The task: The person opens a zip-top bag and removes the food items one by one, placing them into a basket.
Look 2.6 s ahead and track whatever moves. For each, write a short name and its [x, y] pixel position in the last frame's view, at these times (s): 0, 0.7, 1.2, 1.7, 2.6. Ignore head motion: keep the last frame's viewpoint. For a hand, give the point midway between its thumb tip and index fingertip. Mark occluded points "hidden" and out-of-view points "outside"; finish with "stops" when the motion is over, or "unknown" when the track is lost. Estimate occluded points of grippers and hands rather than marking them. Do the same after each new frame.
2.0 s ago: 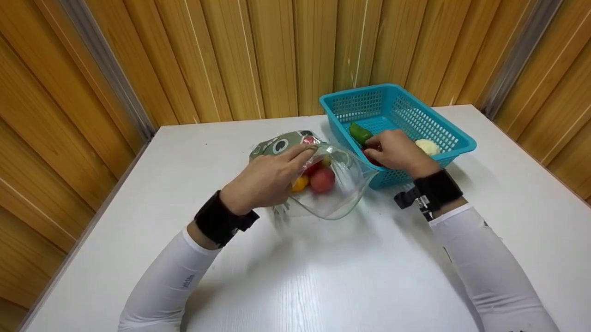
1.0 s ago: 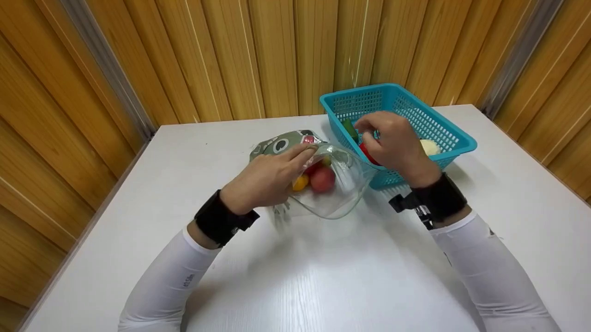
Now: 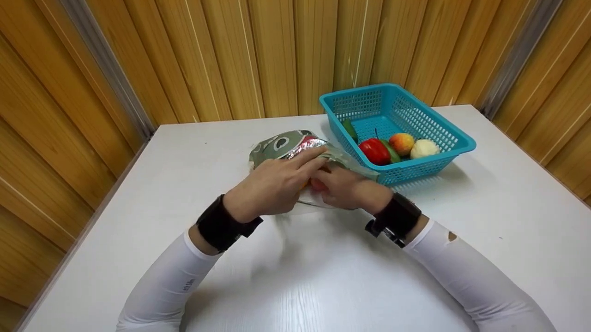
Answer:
clear zip-top bag with green print: [305, 159] [306, 158] [304, 163] [313, 170] [315, 170]
pink peach: [319, 184] [320, 197] [328, 179] [358, 144] [373, 129]
left hand: [322, 176] [320, 179] [310, 170] [309, 171] [311, 175]
right hand: [318, 187] [315, 194] [322, 186] [352, 144] [369, 126]

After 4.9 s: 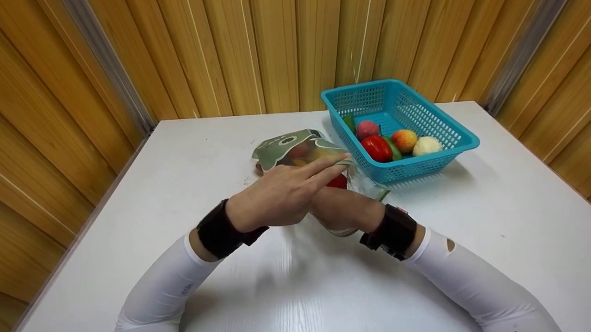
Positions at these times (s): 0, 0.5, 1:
left hand: [335, 184] [329, 177] [324, 168]
right hand: [311, 213] [299, 194] [315, 175]

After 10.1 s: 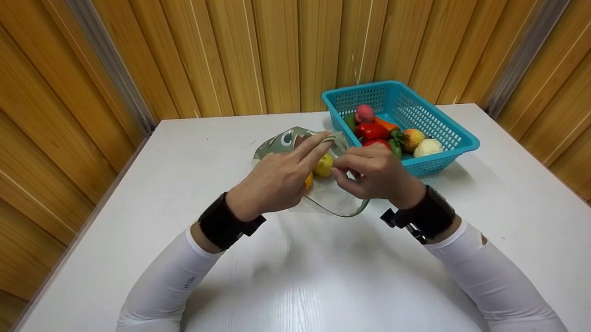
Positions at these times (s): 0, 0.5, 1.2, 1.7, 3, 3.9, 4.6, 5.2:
yellow-green pear: [323, 165] hidden hidden hidden hidden [316, 187] [338, 176] [355, 162]
left hand: [325, 167] [328, 172] [328, 180] [327, 177] [326, 173] [324, 171] [320, 169] [315, 164]
right hand: [338, 173] [322, 181] [326, 178] [326, 178] [318, 181] [319, 191] [333, 185] [348, 168]

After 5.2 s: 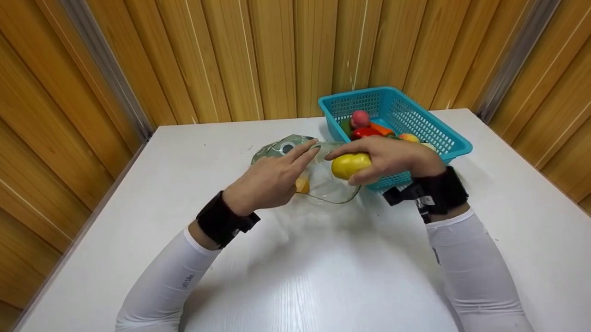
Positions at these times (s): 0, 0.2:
yellow-green pear: [351, 166] [370, 145]
right hand: [344, 172] [360, 151]

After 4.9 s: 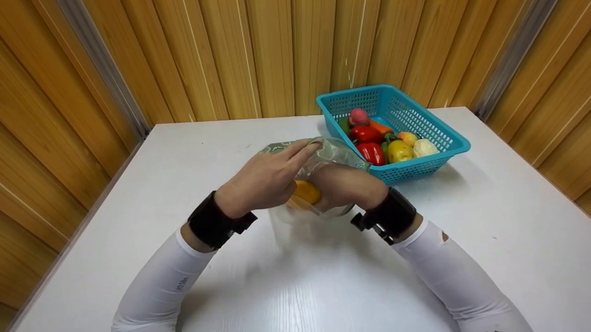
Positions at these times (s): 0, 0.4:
yellow bell pepper: [305, 194] [320, 183]
right hand: [306, 194] [323, 190]

